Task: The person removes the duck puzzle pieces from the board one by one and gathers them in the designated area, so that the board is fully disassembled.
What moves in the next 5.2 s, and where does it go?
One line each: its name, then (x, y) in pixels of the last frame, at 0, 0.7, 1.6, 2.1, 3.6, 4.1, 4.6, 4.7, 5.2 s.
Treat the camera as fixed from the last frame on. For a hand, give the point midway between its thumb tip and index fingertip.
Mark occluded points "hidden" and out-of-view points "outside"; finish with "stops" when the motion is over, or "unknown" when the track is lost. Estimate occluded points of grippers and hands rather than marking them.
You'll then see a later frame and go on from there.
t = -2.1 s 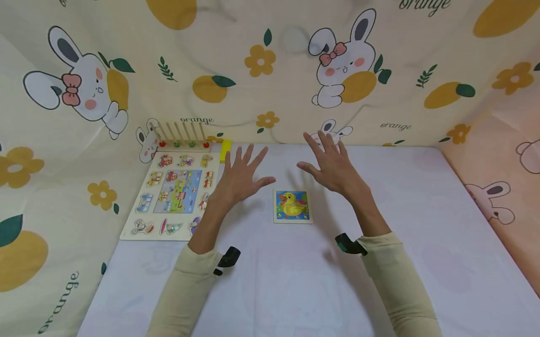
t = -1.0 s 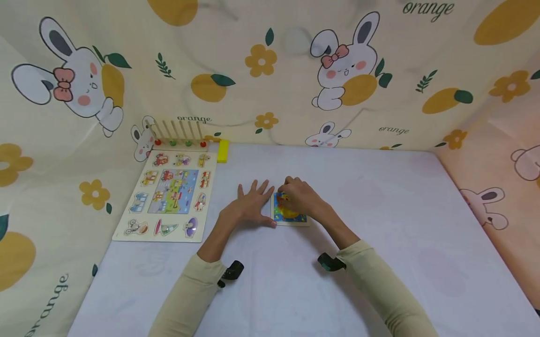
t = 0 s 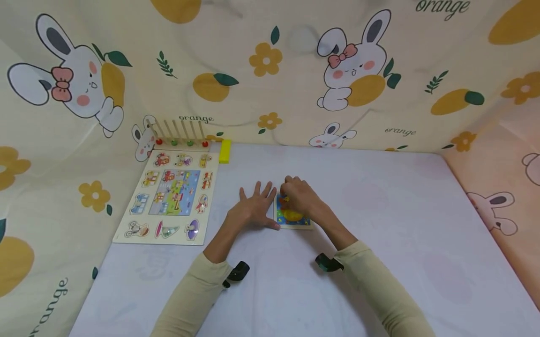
blue puzzle piece with duck beak: (283, 201) (283, 201) (283, 201) (282, 200) (325, 181) (326, 185) stops
right hand: (286, 204) (285, 204) (286, 200) (285, 200) (333, 179) (332, 186) stops

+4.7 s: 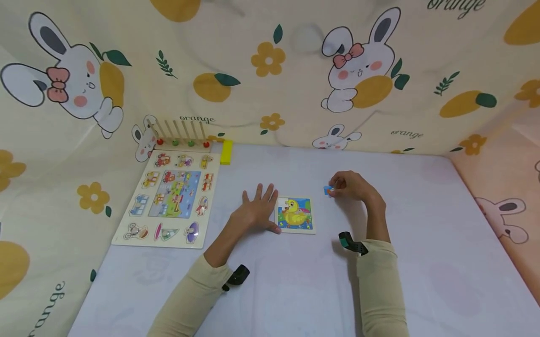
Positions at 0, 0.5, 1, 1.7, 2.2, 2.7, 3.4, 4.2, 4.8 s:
puzzle piece with duck head: (294, 204) (294, 204) (294, 204) (294, 205) (293, 204) (293, 203) (298, 196) (346, 184) (343, 191)
right hand: (335, 190) (335, 188) (324, 176) (296, 206) (296, 206) (299, 206) (302, 200) (350, 188) (347, 192)

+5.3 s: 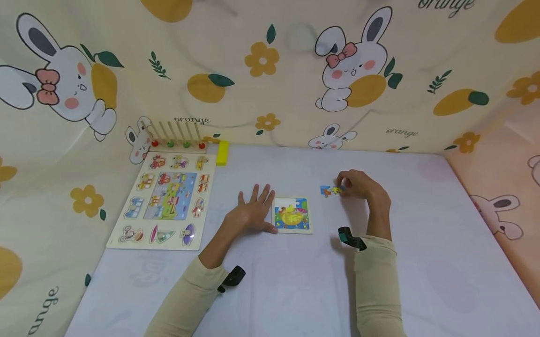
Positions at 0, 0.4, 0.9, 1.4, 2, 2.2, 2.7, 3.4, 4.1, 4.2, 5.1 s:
blue corner puzzle piece: (301, 203) (301, 203) (301, 203) (301, 203) (302, 203) (302, 203) (302, 204) (302, 202) (307, 192) (313, 189) (356, 187)
right hand: (343, 190) (342, 190) (343, 190) (329, 188) (304, 205) (304, 205) (304, 206) (303, 206) (310, 196) (314, 193) (356, 190)

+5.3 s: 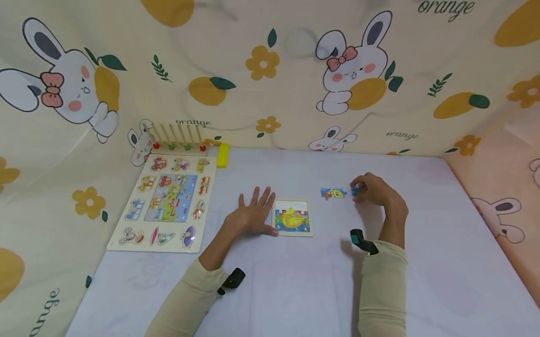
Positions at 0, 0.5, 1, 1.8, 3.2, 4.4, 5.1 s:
blue and yellow edge puzzle piece: (280, 217) (280, 217) (280, 217) (280, 217) (280, 215) (280, 214) (308, 199)
right hand: (356, 193) (352, 193) (352, 193) (346, 187) (286, 219) (286, 215) (318, 201)

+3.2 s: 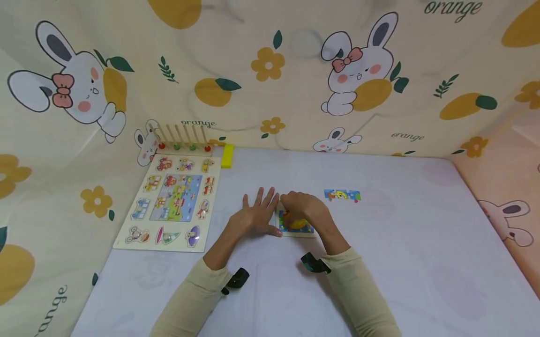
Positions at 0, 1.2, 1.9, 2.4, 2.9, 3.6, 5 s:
blue and yellow edge puzzle piece: (284, 215) (284, 214) (312, 200) (332, 206) stops
right hand: (290, 220) (290, 216) (322, 201) (341, 206) stops

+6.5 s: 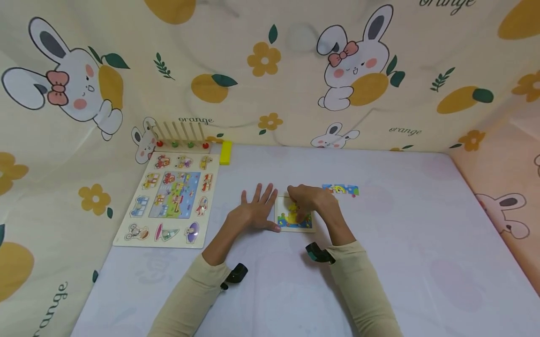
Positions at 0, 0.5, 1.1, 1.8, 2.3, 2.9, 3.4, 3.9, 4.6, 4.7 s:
yellow duck body puzzle piece: (294, 211) (290, 207) (327, 195) (343, 199) (341, 199) (341, 199) (341, 199) (344, 203) stops
right hand: (301, 213) (293, 208) (332, 190) (349, 196) (352, 201) (354, 203) (351, 201) (320, 207) (311, 214) (311, 214)

